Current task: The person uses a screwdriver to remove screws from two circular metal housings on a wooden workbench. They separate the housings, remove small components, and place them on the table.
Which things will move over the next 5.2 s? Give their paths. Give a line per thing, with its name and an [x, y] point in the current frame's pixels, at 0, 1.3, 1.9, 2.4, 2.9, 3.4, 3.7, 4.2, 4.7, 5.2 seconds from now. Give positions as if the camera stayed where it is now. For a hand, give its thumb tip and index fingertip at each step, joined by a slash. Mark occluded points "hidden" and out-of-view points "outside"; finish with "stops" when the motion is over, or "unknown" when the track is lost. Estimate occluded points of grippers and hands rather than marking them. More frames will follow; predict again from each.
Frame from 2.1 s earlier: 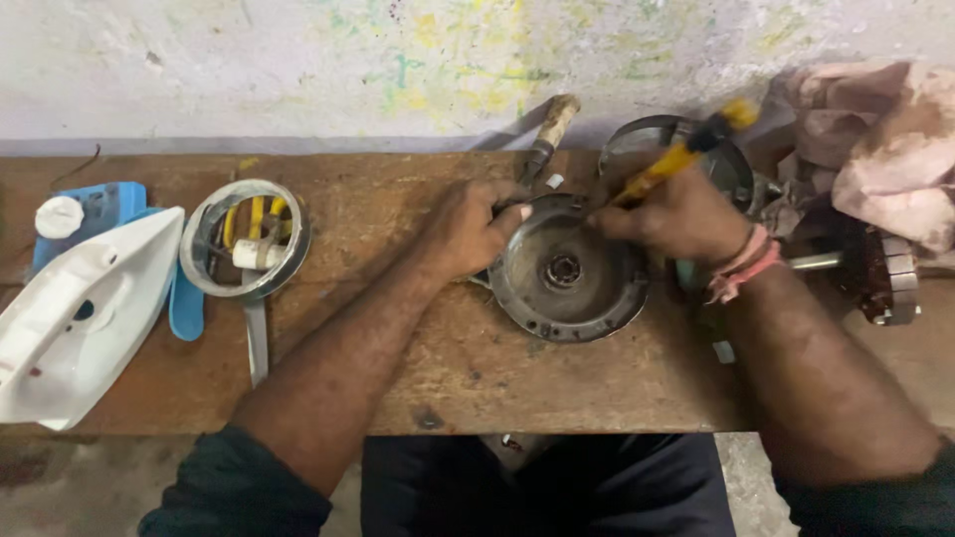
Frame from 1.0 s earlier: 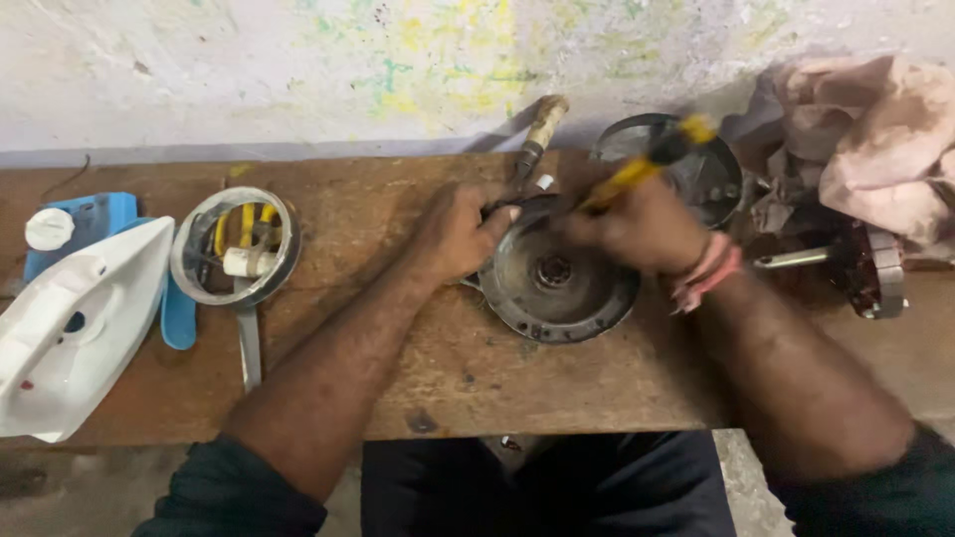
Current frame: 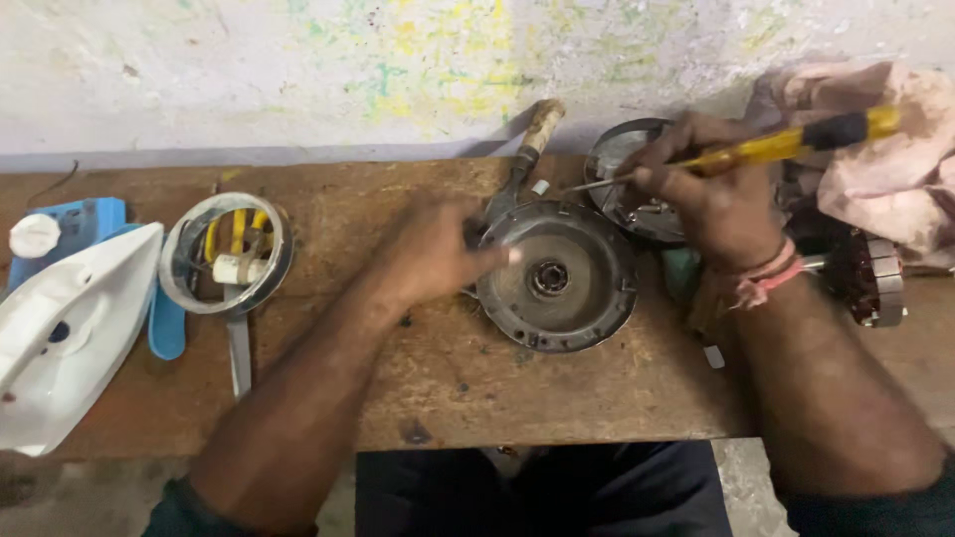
yellow screwdriver with black band: [724, 160] [640, 183] [587, 221] [608, 227] [597, 215] [563, 179] [554, 180] [566, 173] [588, 162] [608, 155]
left hand: [517, 262]/[495, 228] [498, 229]/[488, 215] [496, 221]/[493, 207] [498, 224]/[495, 209] [498, 225]/[495, 207] [499, 221]/[494, 205] [502, 223]/[495, 202] [502, 225]/[499, 213] [502, 218]/[495, 205] [501, 210]/[498, 208]
right hand: [634, 167]/[643, 170] [580, 221]/[587, 211] [543, 261]/[540, 244] [544, 291]/[544, 276] [547, 246]/[540, 237] [523, 230]/[526, 215] [514, 221]/[515, 202] [521, 220]/[521, 213] [534, 205]/[544, 196] [610, 201]/[590, 160]

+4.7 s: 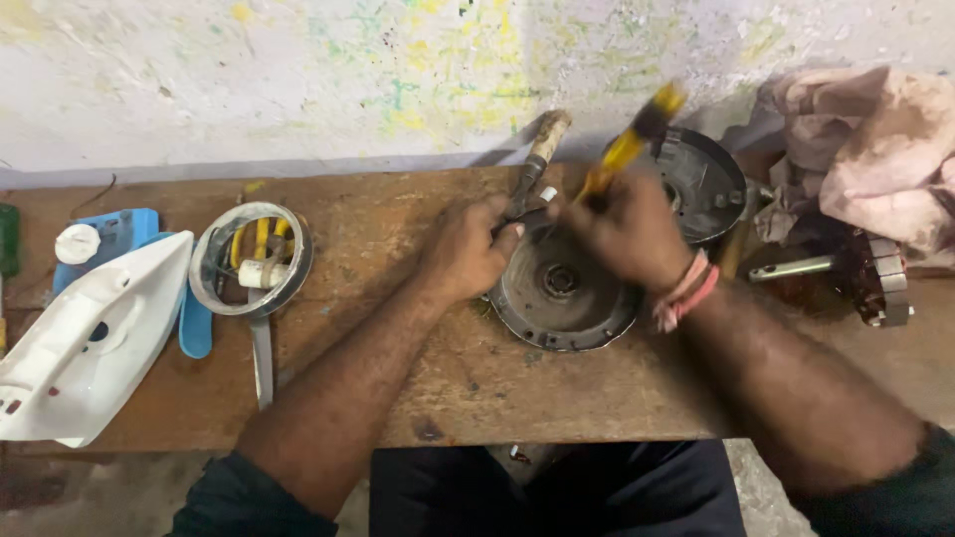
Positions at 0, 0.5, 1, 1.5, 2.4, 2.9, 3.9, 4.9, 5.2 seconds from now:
yellow screwdriver with black band: [604, 172] [623, 165] [612, 210] [614, 233] [614, 233] [619, 231] [604, 172] [577, 191] [576, 193]
right hand: [551, 212]/[561, 204] [625, 209]/[605, 169] [627, 232]/[615, 193] [637, 210]/[632, 189] [621, 251]/[641, 233] [647, 276]/[648, 253] [562, 223]/[568, 211] [538, 238]/[539, 220] [541, 243]/[540, 228]

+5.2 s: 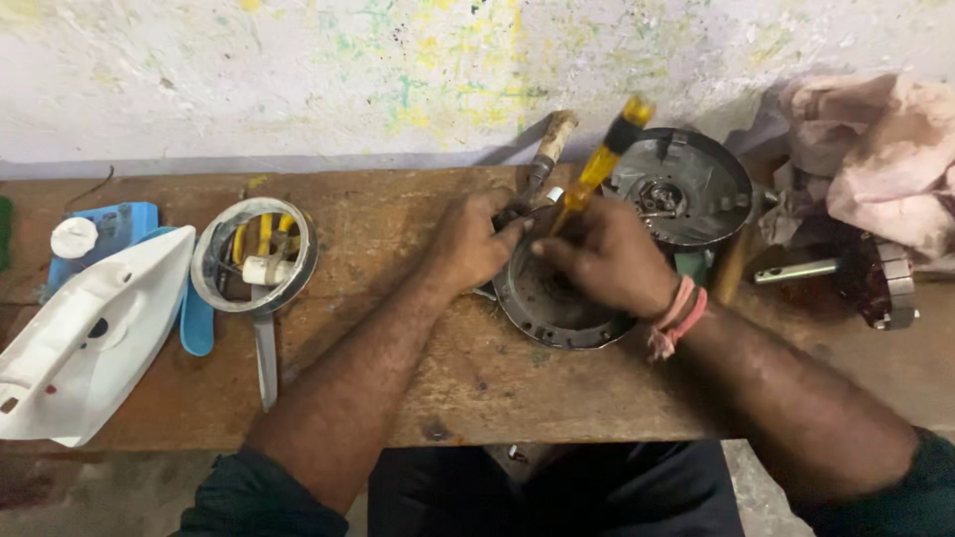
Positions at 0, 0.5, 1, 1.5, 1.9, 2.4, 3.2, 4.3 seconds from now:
yellow screwdriver with black band: [580, 192] [577, 196] [706, 134] [626, 179] [623, 218] [630, 227] [629, 263] [629, 263]
round grey metal housing with central bearing: [566, 279] [566, 279] [570, 276] [568, 275] [569, 278] [543, 279] [501, 172] [525, 259]
left hand: [525, 223]/[524, 208] [526, 222]/[527, 205] [527, 223]/[521, 210] [528, 221]/[524, 207] [533, 249]/[523, 209] [513, 246]/[511, 222] [470, 194]/[475, 191] [494, 191]/[491, 187]
right hand: [545, 242]/[544, 227] [543, 245]/[543, 225] [625, 181]/[628, 161] [658, 217]/[648, 181] [645, 235]/[636, 204] [662, 248]/[658, 231] [638, 280]/[649, 256] [727, 154]/[760, 92]

